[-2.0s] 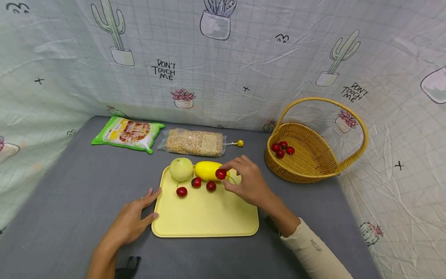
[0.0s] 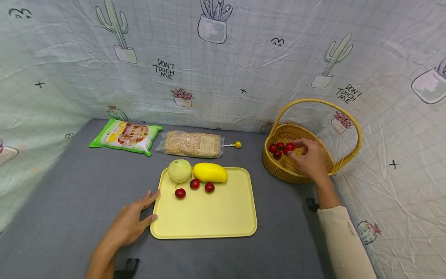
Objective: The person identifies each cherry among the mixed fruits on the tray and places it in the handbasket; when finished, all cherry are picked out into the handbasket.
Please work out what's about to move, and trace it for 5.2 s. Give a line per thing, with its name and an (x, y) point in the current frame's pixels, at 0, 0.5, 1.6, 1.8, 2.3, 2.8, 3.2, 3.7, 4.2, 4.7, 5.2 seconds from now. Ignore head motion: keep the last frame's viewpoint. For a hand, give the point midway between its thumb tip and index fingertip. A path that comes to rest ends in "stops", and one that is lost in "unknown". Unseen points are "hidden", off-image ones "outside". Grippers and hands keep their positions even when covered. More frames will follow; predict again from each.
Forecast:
right hand: (289, 148) (294, 152) (293, 153) (292, 153) (297, 145) (286, 141) (264, 150) (238, 167) (220, 183) (208, 193) (209, 194)

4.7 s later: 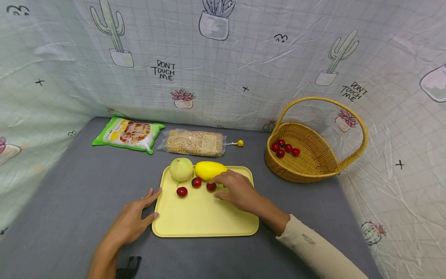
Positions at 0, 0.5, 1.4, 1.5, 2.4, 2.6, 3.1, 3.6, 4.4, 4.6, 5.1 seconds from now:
dark red cherry: (211, 187) (215, 188) (225, 179) (229, 176) (266, 152) (274, 150) (286, 149) (288, 152) (288, 155) stops
right hand: (210, 192) (211, 193) (223, 182) (226, 179) (265, 154) (273, 151) (285, 150) (288, 153) (287, 156) (286, 155) (289, 145)

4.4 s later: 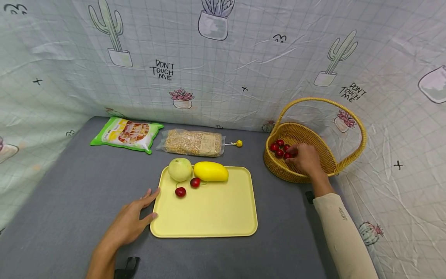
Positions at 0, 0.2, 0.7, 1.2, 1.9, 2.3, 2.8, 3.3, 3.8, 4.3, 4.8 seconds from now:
right hand: (286, 156) (285, 155) (288, 145) (272, 149) (239, 164) (220, 172) (199, 183) (184, 193) (178, 198) (182, 199) (182, 192)

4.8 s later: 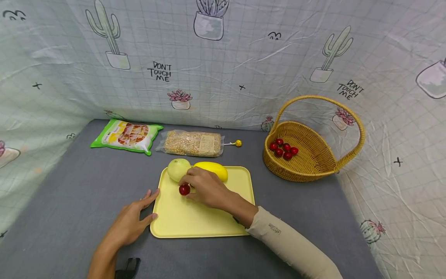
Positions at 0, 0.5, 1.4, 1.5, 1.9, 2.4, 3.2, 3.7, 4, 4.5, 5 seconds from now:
red cherry: (184, 189) (190, 181) (226, 157) (232, 154) (253, 145) (269, 144) (295, 147) (295, 152) (296, 153) (293, 156) (294, 160)
right hand: (181, 193) (187, 184) (223, 160) (229, 156) (250, 148) (267, 146) (293, 148) (295, 153) (295, 154) (292, 157) (293, 149)

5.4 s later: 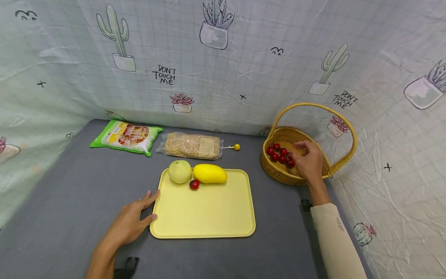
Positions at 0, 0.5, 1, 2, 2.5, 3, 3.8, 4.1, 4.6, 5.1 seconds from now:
two-tone red cherry: (194, 184) (194, 184) (194, 184) (194, 184) (194, 184) (196, 188) (198, 190) (204, 186) (217, 171) (248, 155)
right hand: (292, 149) (276, 144) (250, 153) (202, 186) (194, 189) (194, 189) (195, 193) (201, 189) (215, 173) (246, 157)

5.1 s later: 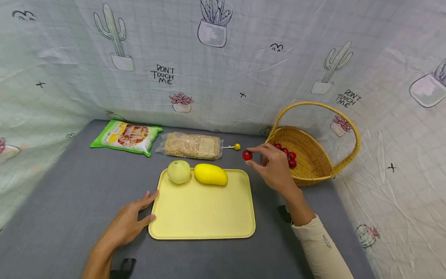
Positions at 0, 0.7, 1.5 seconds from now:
two-tone red cherry: (247, 155) (292, 150) (302, 156)
right hand: (245, 157) (291, 150) (302, 156)

